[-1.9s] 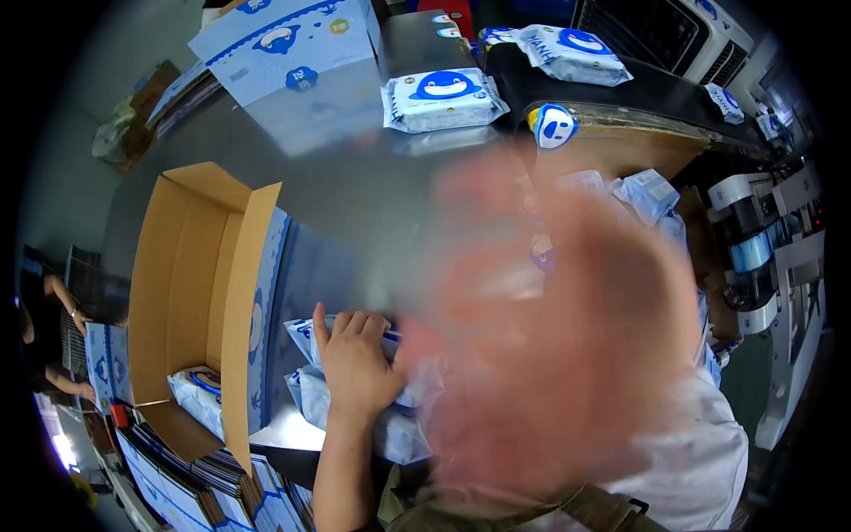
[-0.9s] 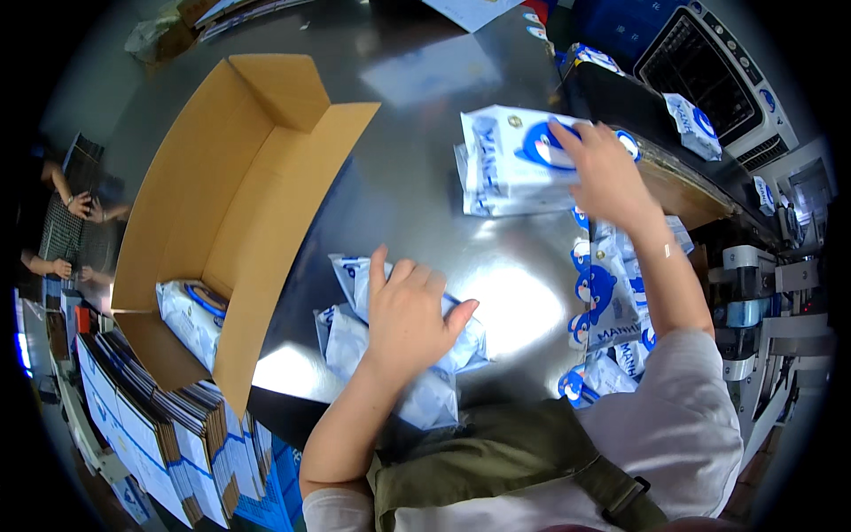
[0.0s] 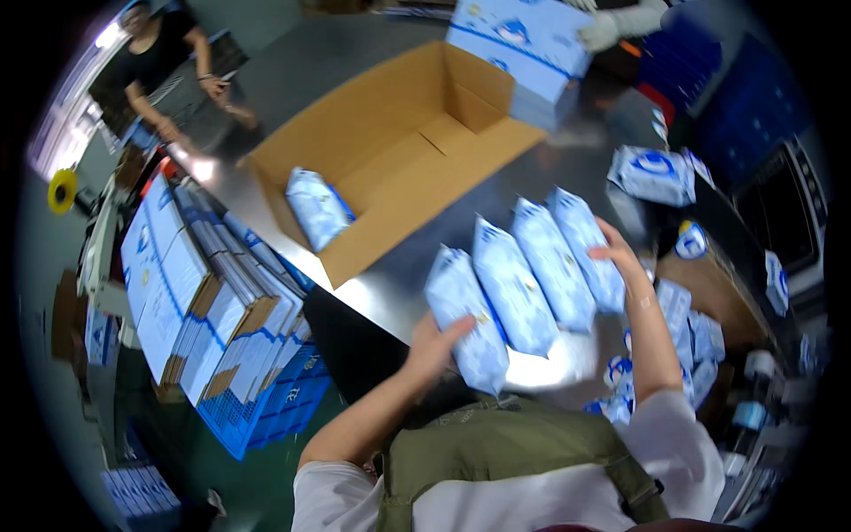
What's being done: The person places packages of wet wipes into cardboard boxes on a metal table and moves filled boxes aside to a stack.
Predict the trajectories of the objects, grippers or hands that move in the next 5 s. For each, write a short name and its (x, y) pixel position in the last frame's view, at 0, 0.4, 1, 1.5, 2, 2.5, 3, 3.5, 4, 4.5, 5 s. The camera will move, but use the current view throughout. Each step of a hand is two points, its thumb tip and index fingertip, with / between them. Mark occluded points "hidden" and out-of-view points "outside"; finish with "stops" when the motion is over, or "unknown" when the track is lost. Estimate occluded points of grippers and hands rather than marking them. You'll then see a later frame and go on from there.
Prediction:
blue printed cardboard box: (392, 157) (392, 157) (378, 192) (393, 217) (191, 111) (191, 111) (191, 111) (191, 111) (191, 111) (191, 111) hidden
pair of wet wipe packs: (489, 303) (466, 95) (371, 189) (397, 184) (219, 101) hidden hidden hidden hidden hidden hidden
pair of wet wipe packs: (569, 258) (653, 65) (452, 166) (496, 218) (242, 91) hidden hidden hidden hidden hidden hidden
blue printed cardboard box: (160, 273) (160, 273) (160, 273) (160, 273) (161, 268) (160, 238) (487, 193) (498, 223) (506, 239) (484, 206) (447, 216)
left hand: (470, 317)/(465, 307) (387, 166)/(337, 109) (372, 286)/(367, 239) (215, 261)/(192, 249) (161, 329)/(150, 355) (236, 342)/(237, 345) (236, 242)/(207, 214) (335, 222)/(338, 177) (428, 298)/(407, 265) (452, 297)/(450, 276) (325, 199)/(308, 200)
right hand: (590, 253)/(578, 218) (710, 118)/(683, 81) (513, 228)/(510, 201) (515, 302)/(544, 265) (393, 253)/(384, 220) (439, 194)/(427, 179) (522, 262)/(535, 255) (575, 184)/(584, 157) (602, 338)/(618, 263) (490, 340)/(477, 311) (519, 275)/(506, 255)

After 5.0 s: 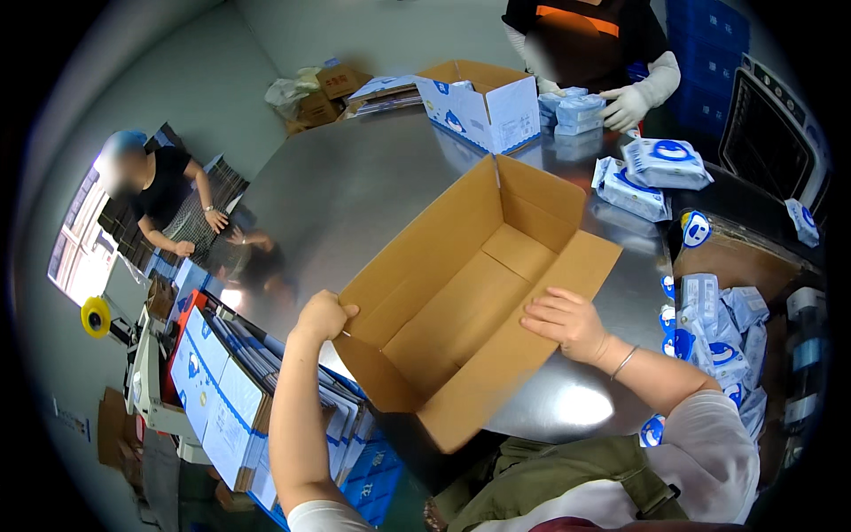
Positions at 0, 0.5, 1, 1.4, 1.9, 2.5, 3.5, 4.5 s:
blue printed cardboard box: (465, 299) (428, 267) (427, 264) (420, 266) (422, 271) (444, 268) (407, 264) (407, 264)
wet wipe pack: (802, 221) (802, 221) (802, 221) (802, 221) (606, 222) (345, 332) (355, 328) (355, 328)
pair of wet wipe packs: hidden hidden hidden hidden hidden (667, 191) (667, 191) (590, 213)
left hand: (355, 311)/(341, 314) (332, 299)/(314, 297) (326, 298)/(309, 296) (321, 302)/(305, 301) (326, 301)/(314, 303) (336, 277)/(327, 281) outside/(542, 525) outside/(275, 425)
right hand: (543, 331)/(525, 318) (519, 310)/(521, 266) (539, 311)/(545, 279) (572, 271)/(566, 234) (626, 239)/(614, 211) (425, 289)/(425, 287) (581, 327)/(584, 297) (635, 224)/(607, 187)

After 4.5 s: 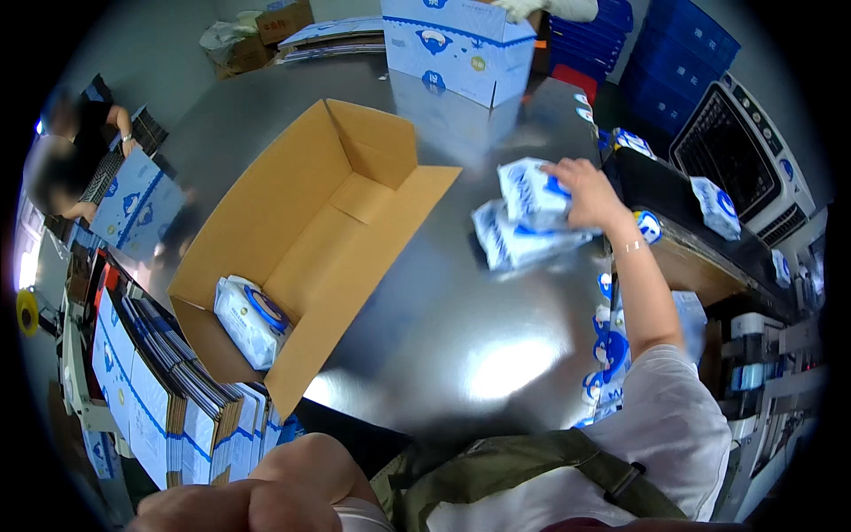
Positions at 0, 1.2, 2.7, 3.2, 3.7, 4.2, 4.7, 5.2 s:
blue printed cardboard box: (308, 246) (308, 246) (308, 246) (308, 246) (308, 246) (308, 246) (306, 327) (294, 316)
wet wipe pack: (251, 321) (251, 321) (251, 321) (251, 321) (251, 321) (251, 321) (248, 316) (268, 256)
pair of wet wipe packs: (535, 213) (508, 416) (476, 362) (488, 401) (454, 489) (215, 330) (238, 393) (282, 291)
pair of wet wipe packs: (715, 207) (715, 207) (550, 229) (581, 274) (536, 445) (297, 194) outside (354, 324)
right hand: (575, 215)/(549, 171) (489, 304)/(482, 264) (579, 235)/(554, 189) (555, 252)/(556, 216) (562, 268)/(539, 240) (405, 110)/(398, 103) (512, 341)/(503, 301) (444, 363)/(462, 319)

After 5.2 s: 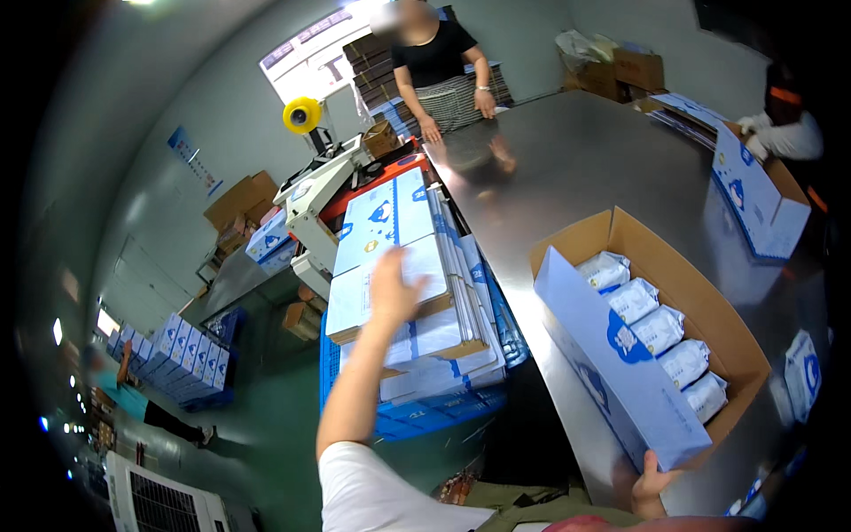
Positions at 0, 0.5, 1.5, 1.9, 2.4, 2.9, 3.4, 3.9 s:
blue printed cardboard box: (641, 339) (511, 133) (511, 133) (511, 133) (511, 133) (511, 133) hidden hidden
blue printed cardboard box: (383, 250) (389, 256) (664, 348) (653, 419) (661, 371) (681, 373) (671, 352) (661, 357)
left hand: (432, 286)/(412, 260) (358, 308)/(333, 312) (504, 347)/(493, 309) (493, 471)/(589, 373) (571, 326)/(570, 261) (598, 444)/(602, 416) (632, 421)/(641, 401) (583, 299)/(572, 294)
right hand: (642, 457)/(675, 437) (597, 346)/(601, 318) (740, 404)/(752, 416) (690, 456)/(703, 454) (759, 374)/(771, 323) (720, 516)/(762, 452) (671, 456)/(686, 433) (691, 438)/(697, 419)

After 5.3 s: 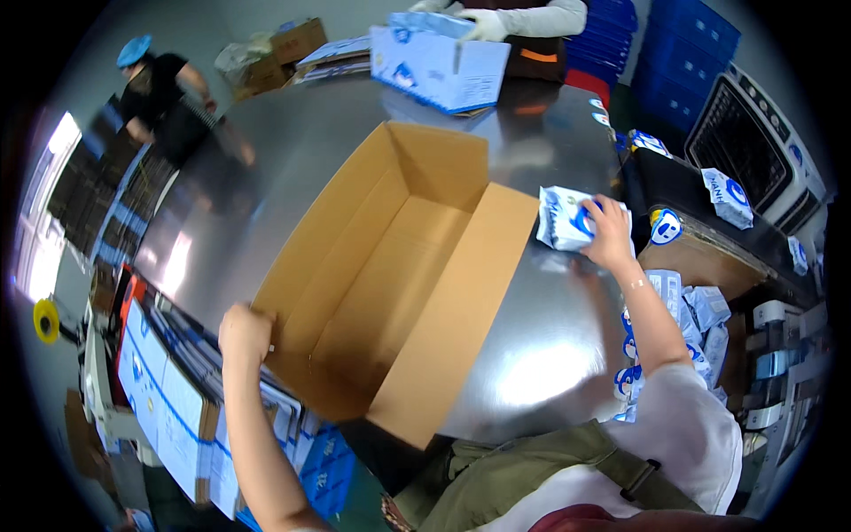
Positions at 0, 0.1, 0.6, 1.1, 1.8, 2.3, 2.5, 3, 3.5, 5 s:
blue printed cardboard box: (392, 279) (402, 272) (413, 272) (353, 255) (347, 263) stops
wet wipe pack: (578, 221) (588, 228) (331, 370) (289, 344) stops
pair of wet wipe packs: (727, 197) (727, 197) (727, 197) (727, 197) (642, 171) (605, 171) (587, 257) (560, 314) (504, 394) (491, 388)
pair of wet wipe packs: hidden hidden hidden hidden hidden hidden hidden (703, 188) (703, 188) (587, 262)
left hand: (268, 314)/(255, 317) (271, 308)/(262, 313) (283, 290)/(269, 294) (253, 290)/(234, 268) (489, 348)/(479, 316) (495, 347)/(483, 316) (487, 349)/(476, 320) (506, 392)/(485, 351) (469, 427)/(467, 352) (542, 375)/(518, 344)
right hand: (591, 237)/(588, 199) (595, 249)/(607, 203) (388, 361)/(372, 339) (526, 355)/(533, 319) (676, 186)/(672, 139) (613, 178)/(599, 142) (603, 262)/(583, 213) (553, 318)/(541, 254) (474, 374)/(449, 328) (603, 275)/(590, 225)

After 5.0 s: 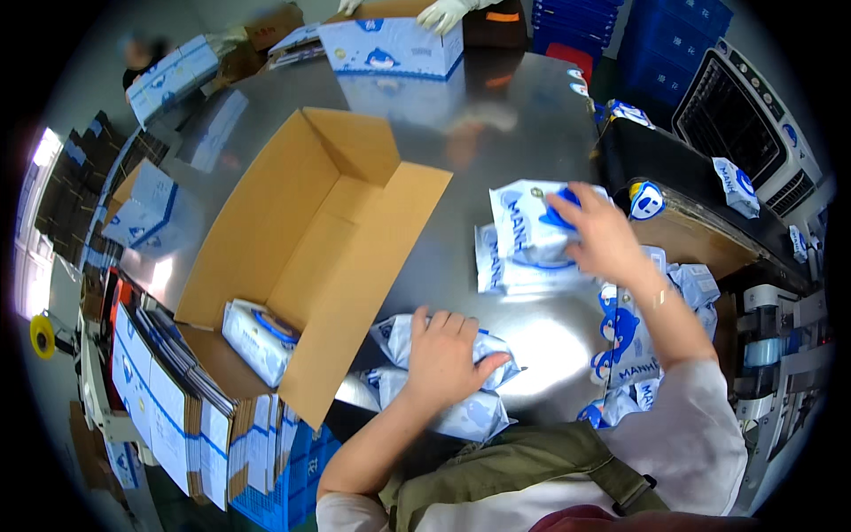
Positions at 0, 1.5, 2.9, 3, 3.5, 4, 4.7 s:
pair of wet wipe packs: (439, 376) (281, 256) hidden hidden hidden hidden hidden
pair of wet wipe packs: (543, 239) (284, 202) hidden hidden hidden hidden hidden
blue printed cardboard box: (157, 392) (157, 392) (158, 392) (155, 400) (121, 377) (344, 278) (366, 284)
left hand: (503, 359)/(477, 328) (264, 289)/(255, 292) (181, 453)/(186, 471) (182, 455)/(183, 472) (131, 451)/(128, 454) (295, 453)/(265, 437) (255, 378)/(237, 312)
right hand: (569, 252)/(551, 199) (381, 128)/(376, 103) (297, 313)/(284, 290) (346, 360)/(325, 339) (367, 319)/(356, 299) (474, 181)/(473, 193) (415, 146)/(402, 105)

